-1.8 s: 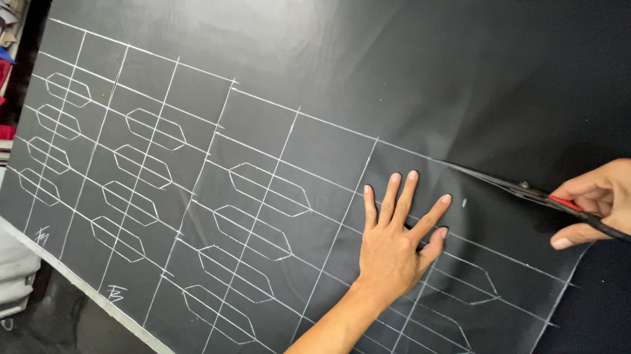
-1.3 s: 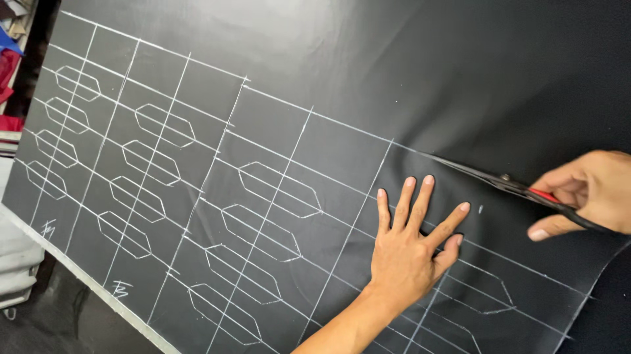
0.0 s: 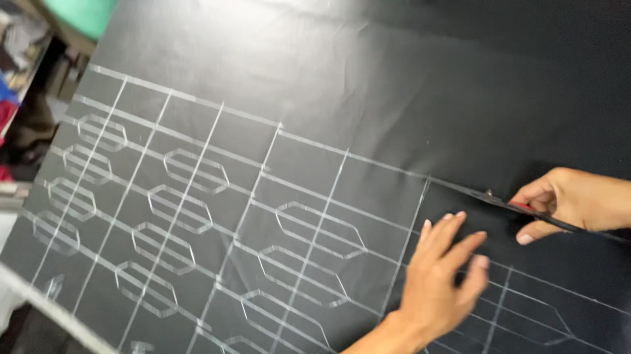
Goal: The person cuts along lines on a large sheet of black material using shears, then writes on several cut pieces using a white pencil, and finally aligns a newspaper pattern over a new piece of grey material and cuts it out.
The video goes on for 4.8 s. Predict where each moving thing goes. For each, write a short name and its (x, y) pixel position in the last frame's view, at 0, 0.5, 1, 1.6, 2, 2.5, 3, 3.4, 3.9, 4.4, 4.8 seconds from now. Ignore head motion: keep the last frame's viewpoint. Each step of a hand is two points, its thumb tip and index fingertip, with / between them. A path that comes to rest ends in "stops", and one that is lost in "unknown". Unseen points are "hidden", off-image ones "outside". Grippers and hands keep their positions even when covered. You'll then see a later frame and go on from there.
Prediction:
shears with red and black handles: (498, 202) (502, 208) (514, 216) (513, 214) (515, 215) (516, 215) (503, 210) (485, 205) (452, 192) (422, 181) (398, 172)
left hand: (483, 261)/(477, 234) (418, 247)/(418, 205) (422, 250)/(420, 209) (423, 250)/(421, 208) (423, 250)/(420, 209) (421, 249)/(419, 207) (421, 250)/(420, 209) stops
right hand: (515, 242)/(512, 223) (529, 249)/(516, 227) (544, 258)/(529, 237) (544, 258)/(531, 236) (544, 254)/(531, 233) (548, 257)/(534, 235) (530, 256)/(522, 230) (514, 248)/(507, 224) (472, 232)/(471, 214) (432, 218)/(436, 202) (408, 208)/(423, 195)

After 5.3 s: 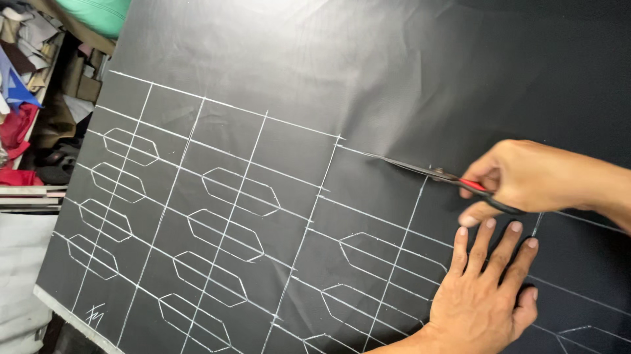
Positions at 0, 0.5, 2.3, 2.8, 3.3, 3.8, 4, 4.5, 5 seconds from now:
shears with red and black handles: (447, 177) (414, 168) (574, 337) outside (446, 328) (439, 191) (434, 183) (425, 172) (428, 161)
right hand: (465, 223)/(477, 205) (429, 212)/(441, 199) outside outside outside (437, 235)/(457, 221) (439, 227)/(451, 214) (439, 209)/(444, 198) (443, 203)/(452, 183)

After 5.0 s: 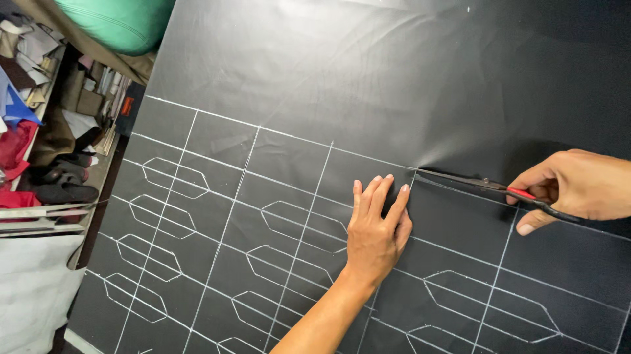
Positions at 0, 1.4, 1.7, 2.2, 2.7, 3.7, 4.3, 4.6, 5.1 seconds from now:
shears with red and black handles: (495, 187) (475, 184) (474, 184) (463, 179) (437, 174) (365, 152) (337, 145) (323, 140) (331, 143)
left hand: (405, 212)/(407, 185) (406, 211)/(408, 185) (408, 211)/(409, 186) (408, 212)/(408, 186) (409, 212)/(406, 186) (411, 212)/(405, 186) (413, 217)/(402, 190) (410, 221)/(399, 192) (268, 171)/(252, 140)
right hand: (521, 232)/(520, 209) (493, 230)/(498, 208) (493, 228)/(501, 208) (486, 221)/(492, 202) (452, 216)/(463, 197) (373, 187)/(389, 173) (339, 180)/(354, 160) (329, 177)/(342, 161) (337, 176)/(353, 162)

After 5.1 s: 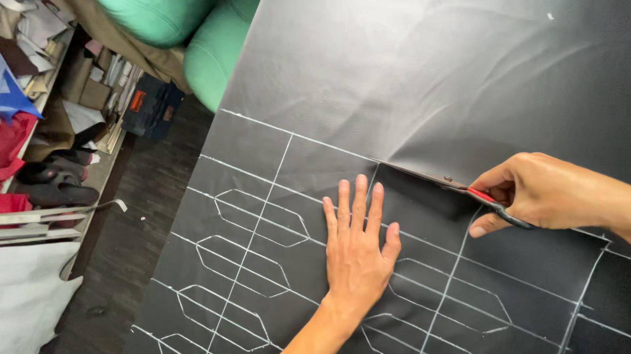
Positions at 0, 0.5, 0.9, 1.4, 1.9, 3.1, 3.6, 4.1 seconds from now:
shears with red and black handles: (457, 187) (428, 178) (396, 165) (366, 156) (329, 142) (277, 125) outside hidden
wide black piece with two hexagon columns: hidden hidden hidden hidden hidden hidden (371, 264) outside
left hand: (395, 225)/(379, 184) (397, 230)/(376, 187) (398, 231)/(376, 187) (398, 232)/(375, 191) (401, 231)/(378, 190) (400, 231)/(378, 190) (395, 224)/(376, 183) (517, 353)/(508, 310)
right hand: (478, 233)/(485, 212) (450, 221)/(468, 201) (411, 211)/(422, 188) (377, 195)/(391, 177) (330, 181)/(351, 164) (284, 165)/(305, 148) outside outside

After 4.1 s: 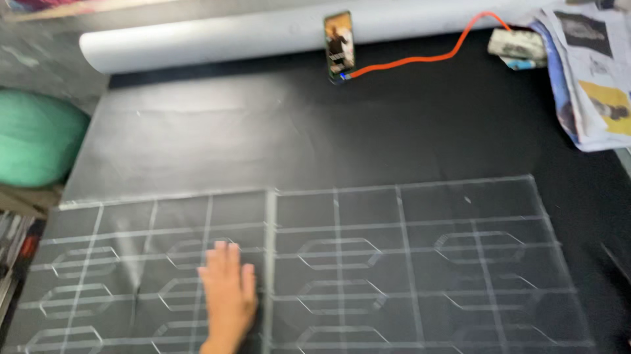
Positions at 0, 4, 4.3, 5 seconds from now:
wide black piece with two hexagon columns: (148, 280) (121, 310) stops
black panel with one hexagon column: (340, 280) (303, 325) (288, 338) (289, 332)
left hand: (251, 274)/(234, 251) outside outside outside

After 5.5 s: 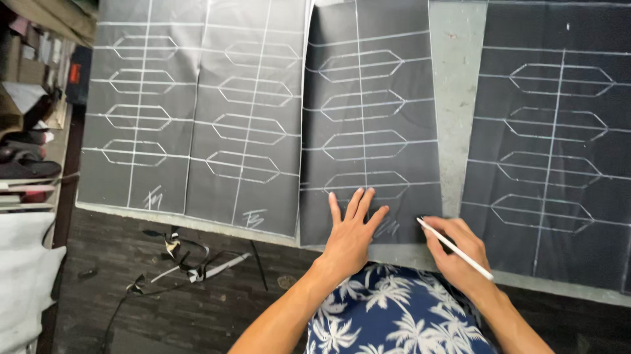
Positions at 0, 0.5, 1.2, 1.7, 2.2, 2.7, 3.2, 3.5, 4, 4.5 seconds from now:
white pencil: (456, 249) (448, 261) (464, 257) (594, 291) (580, 305) (557, 305) (572, 314) (591, 303) (603, 308) (612, 307)
left hand: (373, 241)/(391, 208) (398, 244)/(419, 205) (397, 243)/(419, 203) (474, 256)/(485, 218) (465, 254)/(496, 220) (495, 266)/(532, 233) (493, 265)/(532, 233) stops
right hand: (426, 234)/(424, 221) (422, 244)/(418, 231) (435, 241)/(432, 231) (556, 262)/(551, 250) (552, 276)/(557, 262) (536, 275)/(537, 261) (547, 281)/(546, 269) (557, 279)/(557, 266) (569, 279)/(569, 268) (577, 279)/(577, 274)

